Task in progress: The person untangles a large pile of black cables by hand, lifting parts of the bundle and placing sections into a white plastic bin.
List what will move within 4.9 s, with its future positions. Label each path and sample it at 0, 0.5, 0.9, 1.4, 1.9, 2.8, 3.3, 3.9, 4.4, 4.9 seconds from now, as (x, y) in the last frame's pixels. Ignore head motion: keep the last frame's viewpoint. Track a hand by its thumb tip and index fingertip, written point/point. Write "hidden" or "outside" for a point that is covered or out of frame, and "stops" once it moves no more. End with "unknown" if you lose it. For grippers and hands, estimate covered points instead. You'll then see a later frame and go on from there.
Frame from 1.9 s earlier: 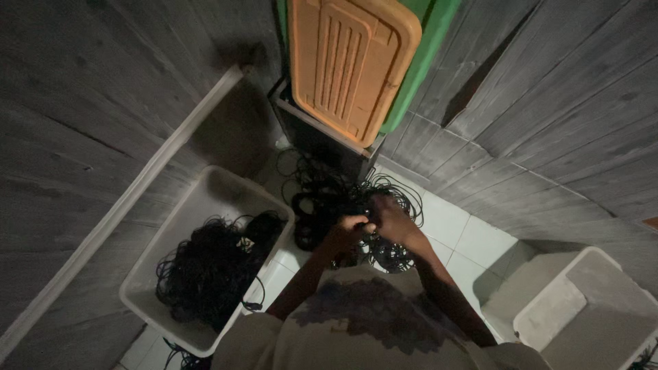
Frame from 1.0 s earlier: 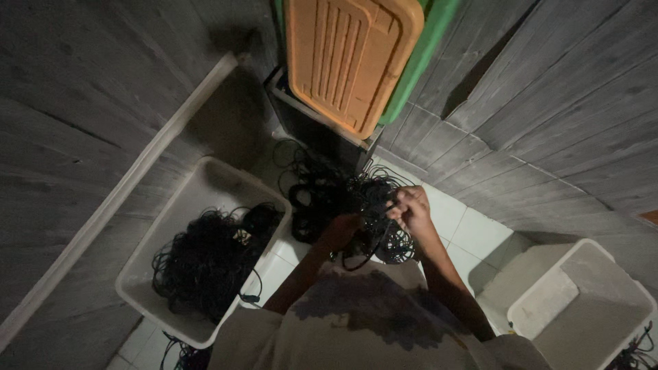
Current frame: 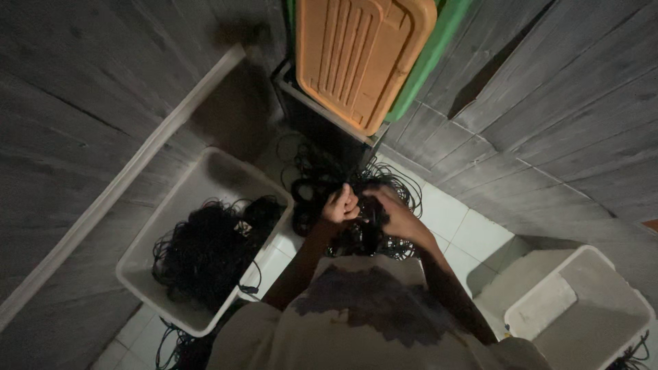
coiled black cable bundle: (364, 216) (363, 215) (370, 208) (374, 206) (368, 210) (362, 210) (363, 204) (370, 207) stops
left hand: (344, 186)/(346, 201) (342, 195)/(356, 194) (362, 207)/(360, 199) (354, 205)/(350, 197) (350, 209)/(358, 206) (348, 194)/(348, 198) (347, 203)/(343, 186) (357, 210)/(358, 208) (341, 191)/(348, 202) (339, 184)/(347, 199)
right hand: (382, 226)/(364, 192) (372, 199)/(374, 199) (394, 175)/(389, 184) (400, 217)/(393, 176) (384, 217)/(381, 187) (376, 206)/(380, 193) (377, 209)/(377, 200) (390, 190)/(387, 192) (399, 209)/(408, 179) (382, 206)/(373, 218)

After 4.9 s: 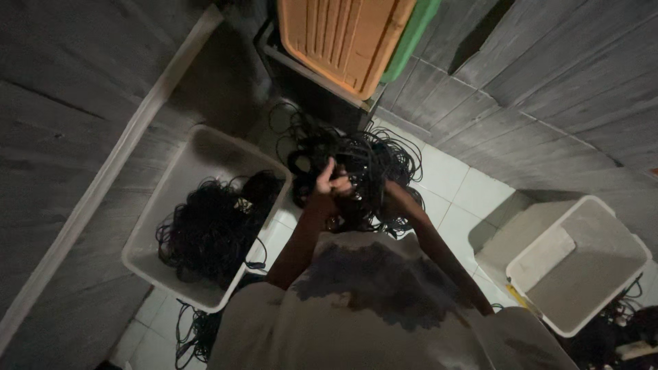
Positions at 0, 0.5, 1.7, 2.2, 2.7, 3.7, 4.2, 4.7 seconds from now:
coiled black cable bundle: (366, 179) (371, 180) (372, 188) (366, 196) (364, 192) (368, 185) stops
left hand: (329, 161)/(338, 175) (312, 166)/(315, 171) (357, 173)/(358, 167) (371, 185)/(363, 175) (351, 189)/(347, 168) (360, 184)/(349, 164) (327, 160)/(345, 159) (346, 178)/(348, 174)
right hand: (376, 179)/(368, 191) (401, 173)/(404, 185) (376, 190)/(381, 194) (374, 206)/(384, 196) (379, 202)/(382, 178) (388, 191)/(386, 176) (377, 184)/(373, 178) (378, 183)/(376, 181)

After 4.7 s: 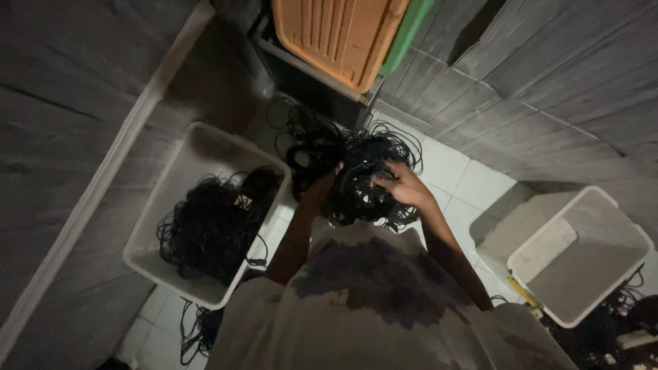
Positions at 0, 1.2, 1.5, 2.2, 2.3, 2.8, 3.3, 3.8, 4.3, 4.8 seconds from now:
coiled black cable bundle: (364, 183) (365, 194) (364, 196) (367, 183) (370, 177) (364, 172) (380, 179) (384, 169) (385, 171) (392, 173)
left hand: (343, 174)/(345, 170) (345, 189)/(357, 183) (344, 190)/(354, 188) (334, 170)/(352, 169) (329, 174)/(350, 173) (345, 175)/(341, 158) (347, 183)/(347, 170) (357, 187)/(361, 179) (360, 190)/(364, 186) (358, 203)/(344, 195)
right hand: (376, 179)/(373, 177) (377, 198)/(371, 170) (377, 208)/(370, 191) (385, 175)/(380, 167) (389, 170)/(384, 158) (381, 170)/(377, 165) (395, 167)/(391, 164) (411, 160)/(411, 157) (410, 162)/(410, 162) (414, 156)/(412, 151)

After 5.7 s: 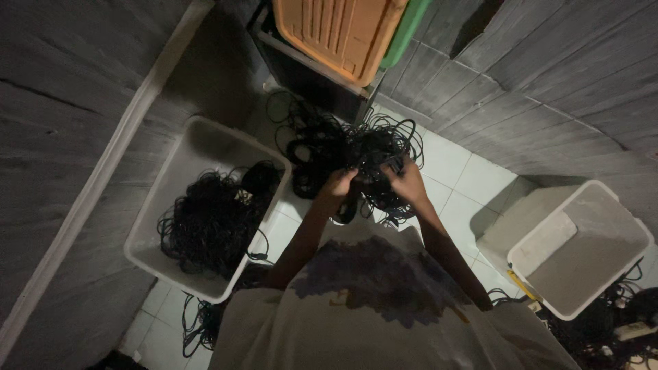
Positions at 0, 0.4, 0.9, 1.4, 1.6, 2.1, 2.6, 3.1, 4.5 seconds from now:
coiled black cable bundle: (376, 171) (373, 179) (367, 181) (372, 176) (369, 169) stops
left hand: (356, 169)/(362, 179) (366, 180)/(356, 187) (364, 174)/(351, 159) (375, 175)/(370, 166) (373, 168)/(352, 172) (372, 182)/(334, 132) (357, 181)/(341, 153) (338, 175)/(340, 161) (359, 191)/(367, 182)
right hand: (384, 168)/(391, 163) (377, 171)/(379, 166) (363, 175)/(358, 179) (383, 161)/(379, 161) (381, 166)/(380, 163) (384, 177)/(381, 176) (391, 192)/(378, 182) (379, 171)/(385, 139) (376, 171)/(373, 167)

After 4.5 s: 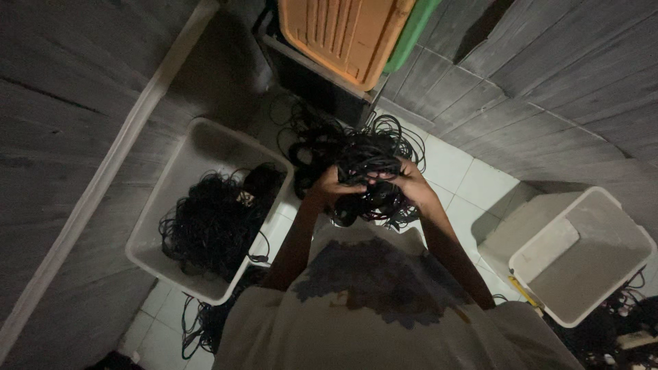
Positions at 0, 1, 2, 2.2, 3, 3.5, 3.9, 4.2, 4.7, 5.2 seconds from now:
coiled black cable bundle: (368, 171) (366, 169) (369, 172) (365, 171) (286, 199) (162, 235) (148, 211) (184, 206) (197, 204) (211, 201)
left hand: (361, 195)/(369, 187) (359, 175)/(356, 162) (346, 189)/(354, 178) (352, 174)/(355, 176) (276, 209)/(271, 213) (142, 258)/(106, 266) (137, 225)/(126, 230) (170, 215)/(165, 222) (209, 211)/(185, 204) (219, 209)/(204, 201)
right hand: (378, 175)/(375, 170) (380, 184)/(390, 153) (377, 182)/(396, 149) (374, 179)/(390, 156) (304, 190)/(299, 182) (172, 213)/(177, 214) (171, 193)/(165, 188) (200, 193)/(192, 185) (200, 207)/(194, 190) (217, 203)/(210, 190)

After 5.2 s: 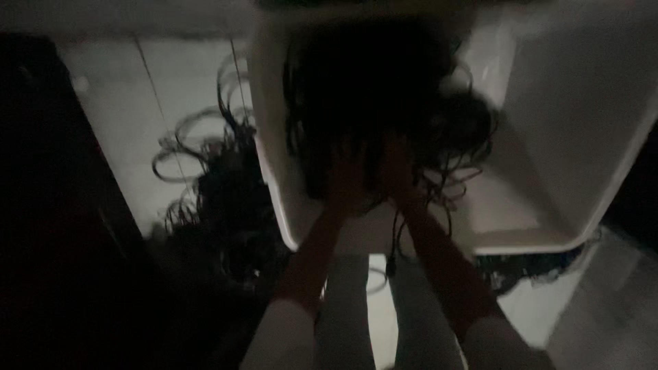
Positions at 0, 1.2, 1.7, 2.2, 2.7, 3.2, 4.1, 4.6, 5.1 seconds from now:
coiled black cable bundle: (370, 149) (354, 160) (377, 182) (372, 198) (379, 176) (376, 177) (378, 162) (361, 179) (372, 176)
left hand: (370, 171)/(363, 139) (397, 236)/(403, 226) (378, 228)/(375, 218) (368, 220)/(344, 205) (378, 204)/(365, 183) (386, 209)/(363, 183) (408, 252)/(407, 239) (373, 226)/(372, 213) (368, 208)/(352, 187)
right hand: (373, 159)/(386, 132) (401, 242)/(407, 235) (387, 230)/(399, 201) (364, 253)/(373, 205) (371, 223)/(380, 185) (373, 224)/(382, 189) (401, 256)/(401, 247) (376, 230)/(380, 221) (364, 212)/(381, 187)

